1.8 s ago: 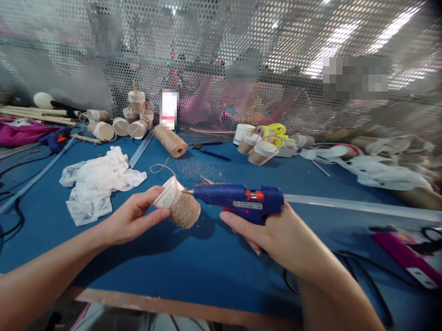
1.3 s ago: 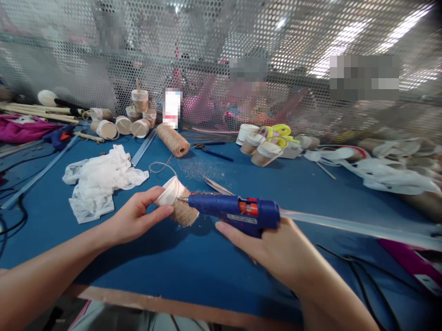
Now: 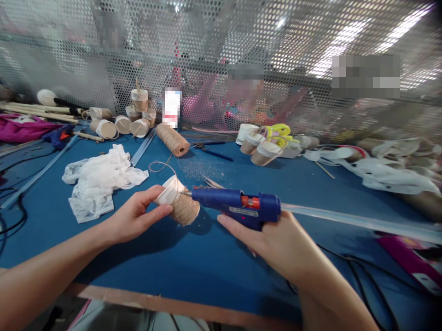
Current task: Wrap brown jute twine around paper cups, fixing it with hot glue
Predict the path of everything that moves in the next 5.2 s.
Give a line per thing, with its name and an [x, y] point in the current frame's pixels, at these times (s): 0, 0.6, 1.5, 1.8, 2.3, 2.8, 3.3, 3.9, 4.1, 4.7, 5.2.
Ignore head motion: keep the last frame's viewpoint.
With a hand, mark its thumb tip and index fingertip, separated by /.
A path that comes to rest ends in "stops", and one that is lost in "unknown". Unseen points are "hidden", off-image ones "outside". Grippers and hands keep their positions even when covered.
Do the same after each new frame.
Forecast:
twine-wrapped paper cup: [179, 202] [179, 202] [180, 203] [180, 203] [178, 201] [179, 202] [184, 212] [185, 217] [185, 217] [186, 219] [186, 220]
blue hot glue gun: [242, 207] [243, 204] [244, 199] [242, 192] [242, 167] [230, 170] [236, 176] stops
left hand: [170, 206]/[171, 210] [169, 207]/[171, 210] [170, 207]/[169, 214] [170, 208]/[170, 214] [170, 207]/[166, 212] [171, 208]/[171, 212] [174, 218]/[175, 222] [175, 222]/[173, 227] [175, 222]/[172, 226] [175, 224]/[174, 230] [174, 226]/[179, 232]
right hand: [220, 214]/[222, 216] [220, 213]/[226, 222] [222, 207]/[227, 219] [220, 205]/[232, 220] [236, 170]/[236, 179] [230, 170]/[233, 168] [172, 173]/[166, 181] [200, 184]/[199, 190] [200, 184]/[200, 191] [195, 186]/[195, 195] [191, 190]/[195, 199]

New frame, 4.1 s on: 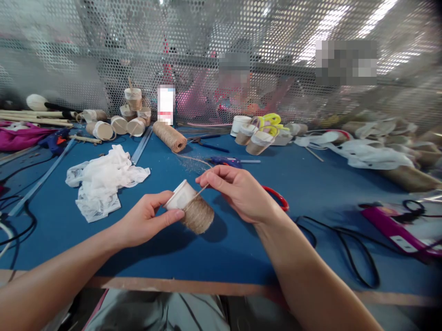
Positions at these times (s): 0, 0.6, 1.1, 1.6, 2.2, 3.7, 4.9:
left hand: [183, 212]/[180, 217] [183, 213]/[182, 220] [183, 216]/[187, 221] [182, 214]/[185, 219] [189, 213]/[188, 205] [189, 216]/[186, 212] [185, 205]/[188, 204]
right hand: [204, 174]/[203, 182] [198, 178]/[199, 186] [195, 181]/[199, 189] [195, 178]/[200, 192] [189, 186]/[192, 193] [193, 185]/[196, 192] [189, 184]/[192, 190]

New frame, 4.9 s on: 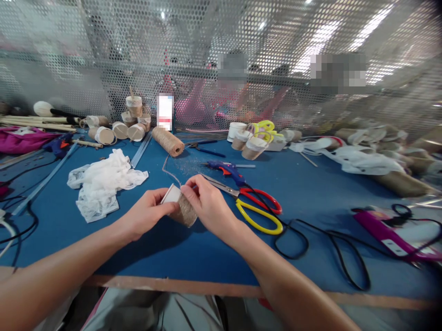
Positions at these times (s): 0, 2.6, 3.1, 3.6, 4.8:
twine-wrapped paper cup: [180, 205] [176, 207] [173, 200] [166, 200] [176, 201]
spool of brown jute twine: [168, 142] hidden [191, 133] [201, 133] [201, 133]
left hand: [180, 205]/[183, 205] [175, 207]/[184, 204] [171, 200]/[180, 193] [154, 196]/[164, 184] [171, 202]/[177, 202]

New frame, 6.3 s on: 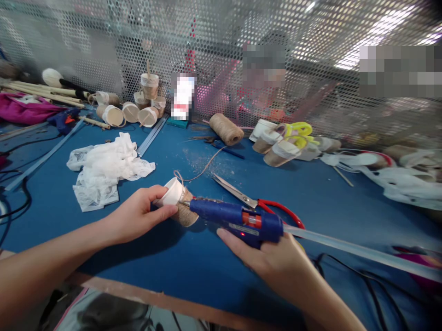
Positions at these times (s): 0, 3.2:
blue hot glue gun: [242, 223] [253, 226]
right hand: [234, 231]/[214, 229] [244, 232]/[224, 230]

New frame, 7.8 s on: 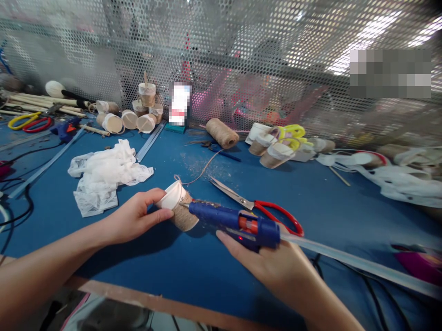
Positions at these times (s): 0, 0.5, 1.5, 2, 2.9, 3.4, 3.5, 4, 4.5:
twine-wrapped paper cup: [179, 206] [182, 206] [181, 208] [186, 221] [186, 226] [188, 226] [189, 227] [190, 223] [191, 219]
blue hot glue gun: [240, 226] [247, 214] [240, 172] [251, 182] stops
left hand: [172, 210]/[172, 215] [172, 211]/[173, 214] [171, 213]/[174, 214] [175, 229]/[178, 231] [176, 227]/[173, 232] [175, 231]/[181, 233] [175, 232]/[181, 234] [173, 232]/[183, 233] [175, 235]/[181, 224]
right hand: [220, 232]/[220, 233] [225, 222]/[237, 238] [241, 176]/[243, 175] [201, 175]/[188, 199] [199, 195]/[205, 204] [197, 198]/[201, 205] [196, 198]/[201, 204] [198, 196]/[200, 203] [198, 195]/[198, 201]

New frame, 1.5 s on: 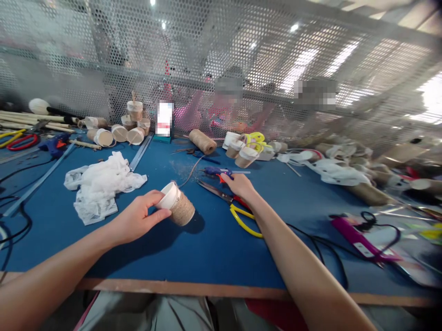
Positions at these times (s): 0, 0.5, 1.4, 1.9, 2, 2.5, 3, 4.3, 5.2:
twine-wrapped paper cup: [177, 204] [182, 212] [182, 217] [184, 217] [185, 217] [185, 213] [186, 210] [182, 216] [184, 209]
left hand: [169, 209]/[171, 211] [174, 220]/[176, 222] [175, 218]/[172, 224] [174, 221]/[179, 224] [174, 222]/[179, 224] [173, 222]/[180, 222] [175, 224]/[178, 217] [183, 223]/[181, 220] [185, 211]/[187, 211]
right hand: [221, 176]/[223, 175] [190, 176]/[181, 197] [190, 190]/[196, 197] [189, 193]/[192, 198] [188, 193]/[192, 198] [189, 191]/[191, 197] [189, 190]/[189, 196] [183, 199]/[184, 202] [187, 196]/[187, 199]

